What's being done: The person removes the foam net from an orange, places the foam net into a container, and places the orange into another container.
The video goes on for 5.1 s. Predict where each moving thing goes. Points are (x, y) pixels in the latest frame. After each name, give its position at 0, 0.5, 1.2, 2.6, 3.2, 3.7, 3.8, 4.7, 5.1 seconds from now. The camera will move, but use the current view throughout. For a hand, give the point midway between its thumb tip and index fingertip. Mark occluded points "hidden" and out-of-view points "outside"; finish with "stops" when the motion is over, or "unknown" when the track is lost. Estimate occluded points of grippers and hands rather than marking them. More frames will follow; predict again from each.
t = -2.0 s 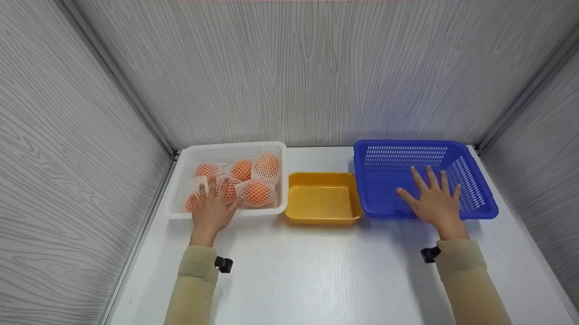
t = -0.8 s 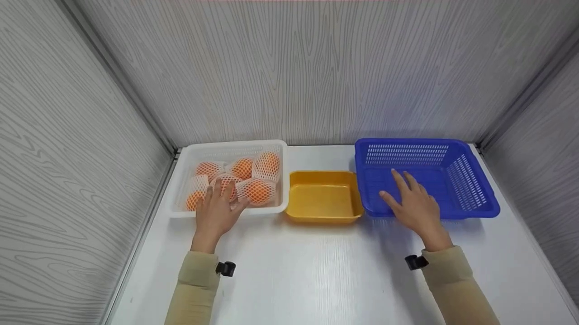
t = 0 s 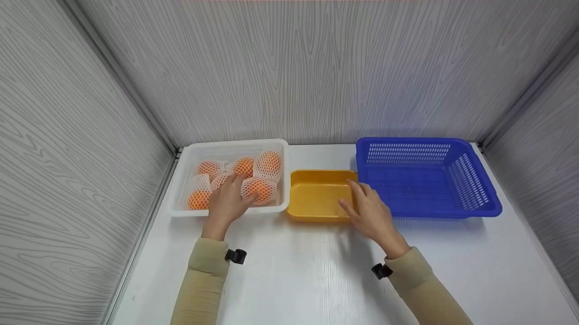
orange: (260, 190) (260, 190) (260, 190) (266, 195) (265, 195) (259, 183) (258, 181) (274, 189) (288, 198)
white foam net: (259, 190) (259, 190) (259, 190) (269, 195) (268, 194) (262, 182) (261, 180) (277, 187) (291, 196)
left hand: (249, 180) (248, 175) (254, 174) (260, 188) (261, 188) (257, 174) (256, 171) (273, 184) (285, 193)
right hand: (340, 186) (318, 193) (292, 200) (283, 200) (283, 200) (284, 200) (284, 199) (297, 187) (312, 193)

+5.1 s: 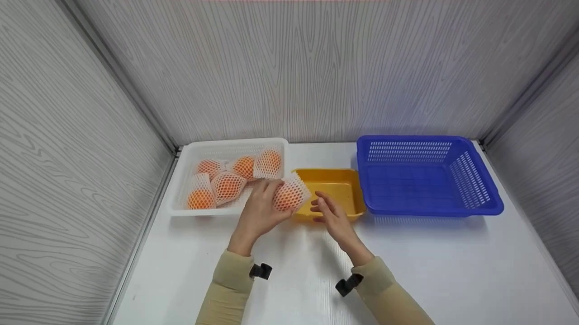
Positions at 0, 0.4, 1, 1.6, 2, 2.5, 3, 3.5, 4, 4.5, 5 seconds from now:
orange: (289, 197) (303, 207) (319, 223) (323, 244) (323, 247) stops
white foam net: (291, 195) (305, 204) (319, 225) (323, 247) stops
left hand: (285, 191) (298, 204) (306, 218) (316, 236) (317, 240) (317, 237) (320, 241) (319, 242) (320, 236) (317, 237) (312, 233)
right hand: (312, 191) (315, 203) (323, 216) (325, 233) (326, 238) (325, 235) (327, 239) (326, 238) stops

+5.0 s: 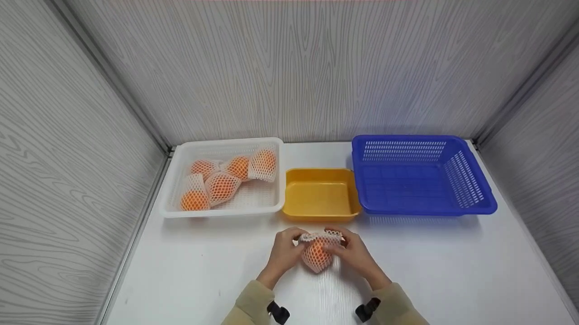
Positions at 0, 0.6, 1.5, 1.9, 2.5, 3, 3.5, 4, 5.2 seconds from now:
white foam net: (318, 250) (322, 250) (320, 252) (318, 251) (319, 249) (318, 250) (319, 246) (318, 245) (315, 228)

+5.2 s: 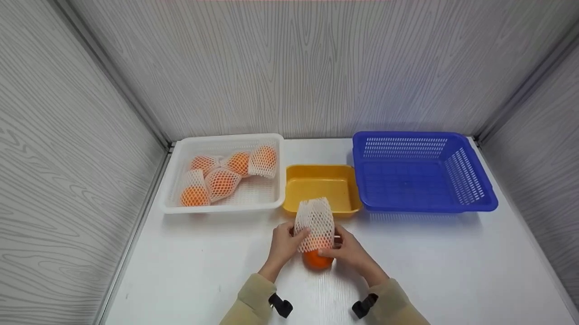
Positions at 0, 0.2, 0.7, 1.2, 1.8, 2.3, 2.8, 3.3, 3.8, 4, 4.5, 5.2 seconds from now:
orange: (318, 257) (317, 258) (320, 258) (321, 257) (321, 256) (321, 255) (321, 255) (328, 248) (348, 229) (358, 218) (392, 195) (400, 173)
white foam net: (315, 225) (314, 224) (314, 220) (314, 193) (315, 185) (308, 186) (304, 183) (301, 184) (300, 188) stops
left hand: (305, 223) (304, 222) (304, 216) (301, 182) (308, 180) (302, 183) (301, 184) (307, 185) (314, 189) (317, 190) (335, 195) (351, 201)
right hand: (316, 231) (315, 239) (317, 246) (318, 245) (318, 246) (317, 246) (318, 245) (326, 239) (344, 218) (355, 208) (391, 184) (401, 162)

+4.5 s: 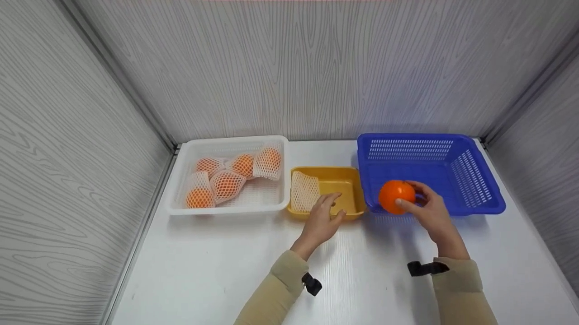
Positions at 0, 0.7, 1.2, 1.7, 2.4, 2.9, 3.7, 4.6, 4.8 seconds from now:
orange: (397, 197) (405, 175) (402, 168) (396, 175) (396, 180) (393, 184) (378, 168) stops
left hand: (340, 197) (356, 203) (365, 206) (366, 207) (366, 208) (366, 208) (365, 209) (313, 197) (299, 195)
right hand: (396, 186) (407, 164) (399, 154) (392, 162) (393, 166) (390, 170) (386, 159) (358, 165) (350, 173)

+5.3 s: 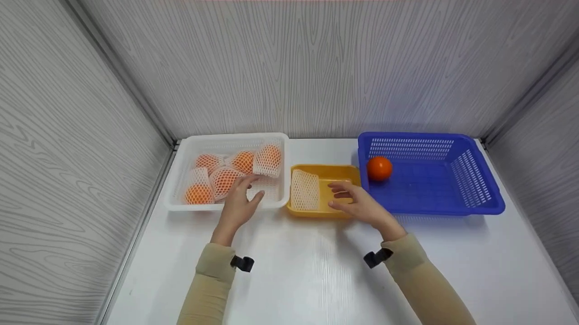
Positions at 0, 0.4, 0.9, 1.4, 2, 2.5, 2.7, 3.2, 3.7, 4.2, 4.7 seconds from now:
orange in white foam net: (199, 192) (199, 192) (199, 192) (199, 192) (204, 192) (204, 192) (205, 191) (207, 191) (206, 188) (205, 174) (211, 162)
left hand: (259, 179) (227, 176) (210, 169) (198, 167) (199, 178) (197, 186) (198, 185) (200, 186) (201, 182) (200, 161) (206, 157)
right hand: (325, 190) (307, 198) (291, 203) (283, 202) (281, 206) (281, 205) (281, 203) (282, 203) (282, 202) (281, 203) (285, 201)

